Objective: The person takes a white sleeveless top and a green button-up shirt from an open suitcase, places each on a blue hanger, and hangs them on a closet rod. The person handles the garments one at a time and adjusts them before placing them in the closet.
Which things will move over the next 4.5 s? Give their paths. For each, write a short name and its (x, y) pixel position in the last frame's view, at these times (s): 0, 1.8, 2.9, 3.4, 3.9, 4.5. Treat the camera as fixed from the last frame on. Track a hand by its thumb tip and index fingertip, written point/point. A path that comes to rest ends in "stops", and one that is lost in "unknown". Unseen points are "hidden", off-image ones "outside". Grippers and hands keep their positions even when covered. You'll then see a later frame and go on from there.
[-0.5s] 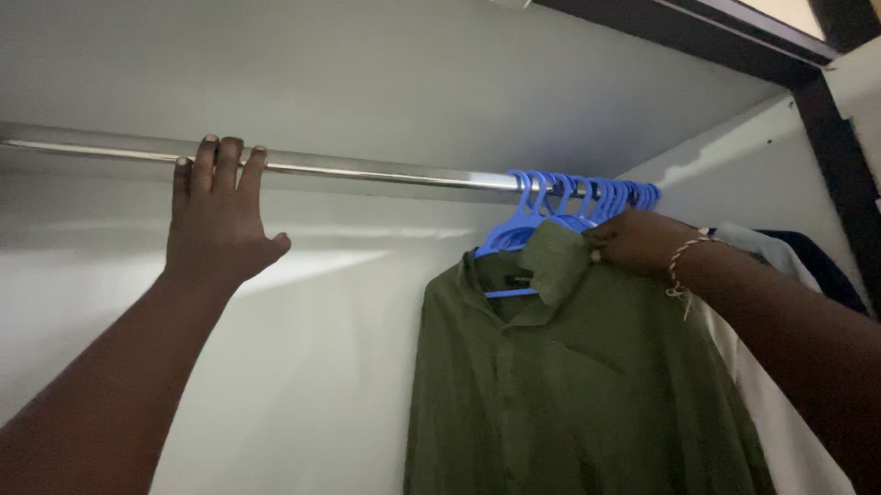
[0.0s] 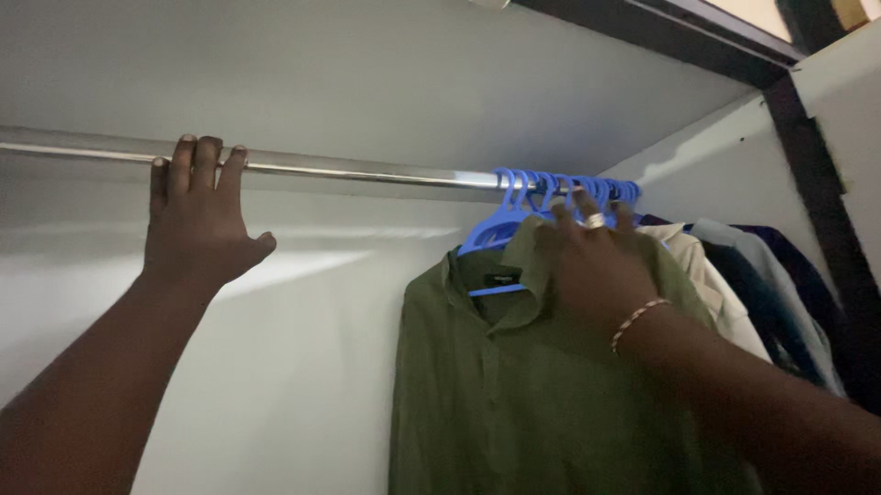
green button-up shirt: (551, 419) (583, 493) outside stops
left hand: (267, 241)/(234, 147) (308, 375)/(293, 338) outside unknown
right hand: (549, 256)/(540, 224) outside unknown

